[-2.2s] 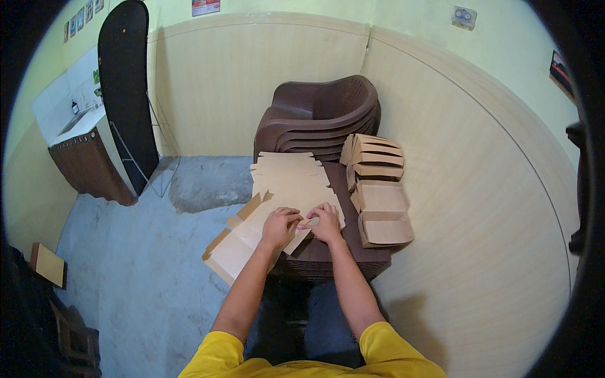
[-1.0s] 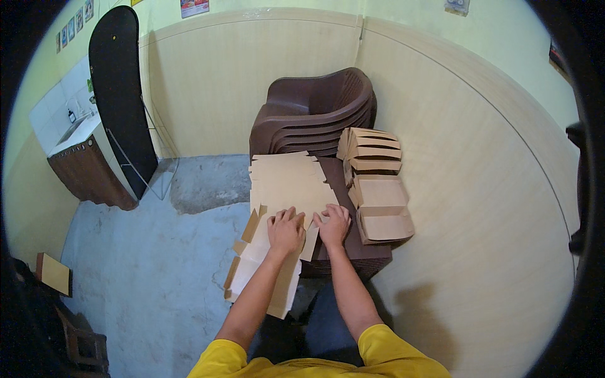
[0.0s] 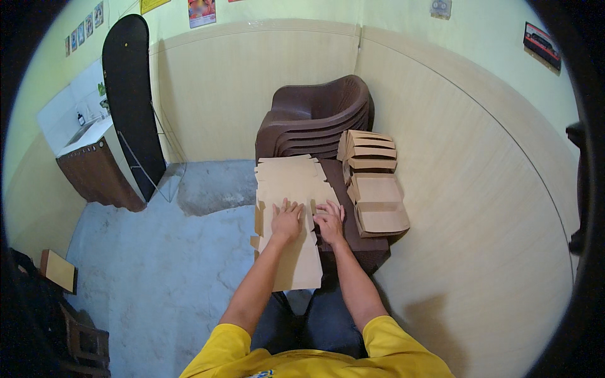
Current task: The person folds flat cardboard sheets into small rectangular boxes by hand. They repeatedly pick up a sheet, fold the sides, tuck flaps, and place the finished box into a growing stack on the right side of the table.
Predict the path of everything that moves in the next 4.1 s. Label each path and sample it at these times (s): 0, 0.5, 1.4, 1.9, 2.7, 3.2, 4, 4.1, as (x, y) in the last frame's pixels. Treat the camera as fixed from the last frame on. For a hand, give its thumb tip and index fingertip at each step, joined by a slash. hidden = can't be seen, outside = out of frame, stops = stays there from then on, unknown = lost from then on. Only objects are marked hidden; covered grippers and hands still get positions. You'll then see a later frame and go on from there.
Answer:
brown cardboard box blank: (288, 248) (256, 221) (275, 211) (275, 214) (276, 217) stops
left hand: (300, 219)/(302, 206) (306, 223)/(295, 230) (316, 239)/(309, 212) (304, 232)/(302, 228) (301, 238)/(302, 232) (299, 235)/(301, 234) (301, 236)/(303, 239) (301, 236)/(302, 238)
right hand: (314, 218)/(313, 216) (326, 217)/(320, 201) (315, 214)/(319, 212) (308, 224)/(312, 218) (304, 228)/(309, 224) (304, 228)/(309, 225) (307, 235)/(306, 232) (306, 236)/(306, 232)

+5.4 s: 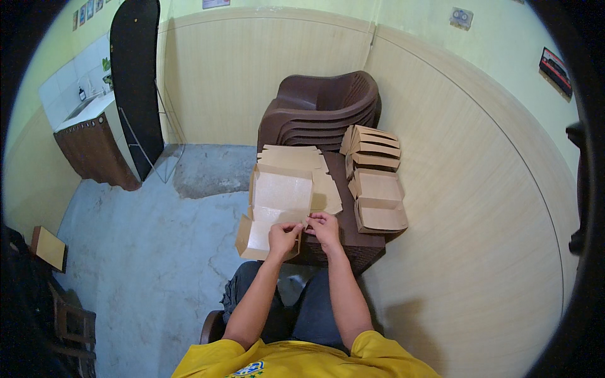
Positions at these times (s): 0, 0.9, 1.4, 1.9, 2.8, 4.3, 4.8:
brown cardboard box blank: (278, 212) (271, 209) (251, 238) (251, 239) (277, 269) stops
left hand: (301, 226)/(299, 228) (269, 245)/(270, 238) (292, 236)/(298, 223) (298, 240)/(300, 230) (289, 232)/(287, 232) stops
right hand: (306, 218)/(308, 215) (314, 224)/(313, 212) (316, 222)/(312, 223) (309, 216)/(307, 217) (298, 231)/(302, 224) (296, 229)/(303, 221) (296, 231)/(299, 225)

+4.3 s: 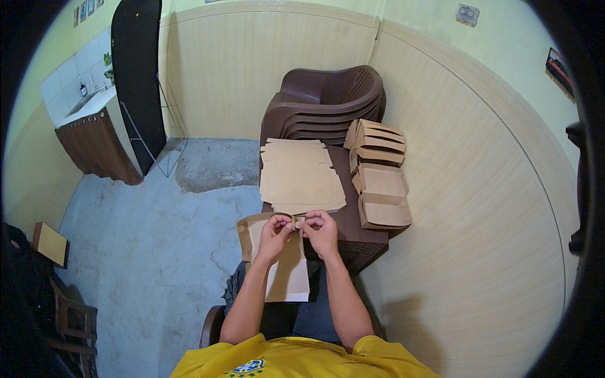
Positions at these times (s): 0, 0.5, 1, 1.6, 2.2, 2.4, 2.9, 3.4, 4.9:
brown cardboard box blank: (282, 261) (282, 262) (291, 263) (294, 260) (273, 231) (273, 232) (269, 236) (280, 251) (287, 254)
left hand: (291, 224)/(290, 220) (292, 226)/(292, 223) (295, 224)/(294, 220) (284, 221)/(280, 219) (305, 226)/(299, 213) (312, 245)/(307, 217) (303, 231)/(301, 227) (298, 231)/(296, 228) (298, 230)/(298, 225)
right hand: (299, 223)/(306, 216) (299, 225)/(302, 220) (298, 225)/(297, 221) (295, 235)/(295, 218) (303, 222)/(303, 220) (312, 219)/(309, 224) (311, 222)/(309, 222) (303, 225)/(304, 224) (305, 226)/(304, 223)

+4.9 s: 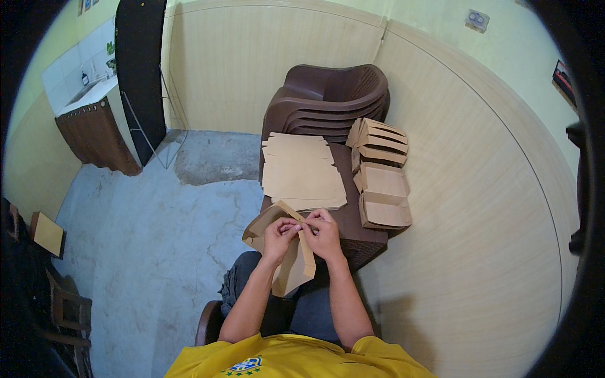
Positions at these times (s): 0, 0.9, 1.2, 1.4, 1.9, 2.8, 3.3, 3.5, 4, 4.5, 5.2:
brown cardboard box blank: (286, 250) (299, 238) (290, 222) (282, 220) (270, 208) (271, 211) (271, 211) (270, 220) (270, 222) (266, 232) (253, 228)
left hand: (298, 226)/(298, 222) (295, 228)/(296, 219) (260, 200)/(255, 191) (258, 200)/(259, 189) (287, 209)/(292, 196) (299, 220)/(300, 220) (302, 221)/(304, 217) (305, 224)/(306, 219) (304, 225)/(305, 219) (290, 228)/(289, 222) (288, 232)/(285, 221)
right hand: (305, 223)/(304, 220) (320, 221)/(322, 218) (324, 225)/(335, 202) (305, 235)/(322, 203) (291, 241)/(302, 209) (299, 240)/(308, 227) (315, 222)/(313, 222) (314, 223)/(314, 223) (309, 225)/(311, 225) (295, 227)/(299, 226) (289, 232)/(300, 210)

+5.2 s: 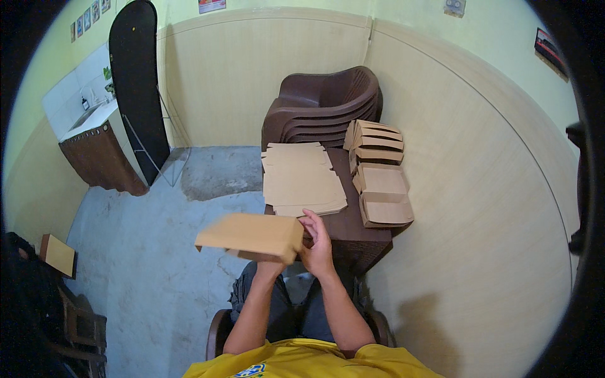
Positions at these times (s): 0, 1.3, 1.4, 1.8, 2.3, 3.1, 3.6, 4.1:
brown cardboard box blank: (255, 236) (297, 241) (297, 241) (299, 246) (299, 245) (301, 253) (301, 255) (305, 258)
left hand: (290, 238)/(287, 228) (262, 216)/(257, 203) (265, 218)/(262, 205) (272, 226)/(266, 212) (299, 218)/(286, 205) (306, 229)/(304, 217) (304, 230)/(303, 219) (305, 232)/(308, 223)
right hand: (289, 238)/(298, 216) (325, 225)/(320, 211) (327, 223)/(320, 214) (330, 218)/(322, 217) (318, 222)/(317, 215) (313, 225)/(315, 223) (311, 226)/(313, 225) (313, 231)/(315, 229)

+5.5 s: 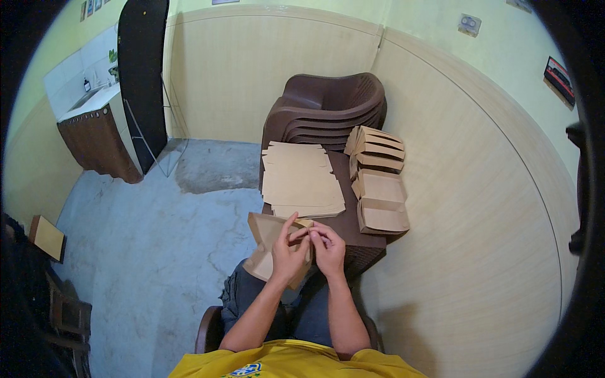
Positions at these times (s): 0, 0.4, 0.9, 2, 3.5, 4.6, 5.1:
brown cardboard box blank: (271, 249) (322, 206) (287, 212) (269, 222) (268, 233) (304, 220) (298, 240)
left hand: (308, 236)/(296, 213) (307, 250)/(325, 224) (325, 231)/(319, 218) (310, 232)/(309, 225) (304, 225)/(297, 219) (278, 215)/(265, 197) (259, 231)/(277, 220)
right hand: (312, 233)/(311, 228) (346, 216)/(363, 196) (323, 230)/(327, 210) (317, 226)/(318, 220) (309, 228)/(308, 221) (332, 223)/(335, 211) (322, 235)/(317, 224)

